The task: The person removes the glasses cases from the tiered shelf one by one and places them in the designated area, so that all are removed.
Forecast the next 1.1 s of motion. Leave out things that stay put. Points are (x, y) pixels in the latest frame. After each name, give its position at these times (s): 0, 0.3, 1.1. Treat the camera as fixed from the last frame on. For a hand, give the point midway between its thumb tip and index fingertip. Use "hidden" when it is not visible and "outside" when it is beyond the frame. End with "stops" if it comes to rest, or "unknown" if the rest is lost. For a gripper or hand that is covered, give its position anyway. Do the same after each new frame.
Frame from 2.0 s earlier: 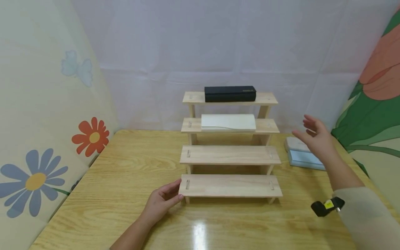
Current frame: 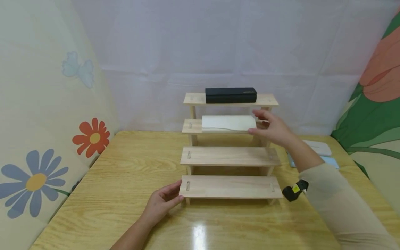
right hand: (237, 120) (234, 120) (227, 120)

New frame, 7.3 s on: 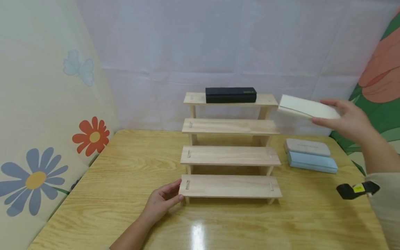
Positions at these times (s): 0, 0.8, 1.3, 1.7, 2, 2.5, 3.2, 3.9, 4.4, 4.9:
cream white glasses case: (309, 109) (322, 124) (325, 137) (324, 148) (321, 155) (316, 165) (315, 175) (314, 179) stops
right hand: (301, 108) (314, 124) (317, 136) (316, 149) (312, 156) (309, 166) (306, 176) (306, 178) stops

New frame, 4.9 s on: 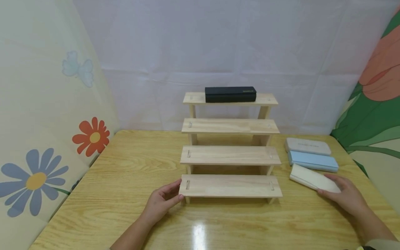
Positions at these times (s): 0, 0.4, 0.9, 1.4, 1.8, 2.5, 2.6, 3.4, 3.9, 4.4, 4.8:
cream white glasses case: (314, 179) (315, 179) (319, 177) (319, 176) (319, 174) (319, 169) stops
light blue glasses case: (314, 161) (314, 161) (314, 161) (314, 160) (314, 158) (312, 154) stops
right hand: (306, 179) (309, 177) (319, 175) (323, 176) (322, 174) (324, 169) unknown

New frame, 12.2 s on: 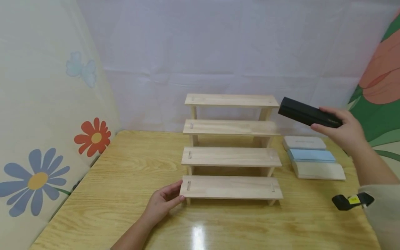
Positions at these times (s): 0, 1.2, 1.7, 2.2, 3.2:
black glasses case: hidden (325, 146) (325, 159) (325, 173) (325, 191)

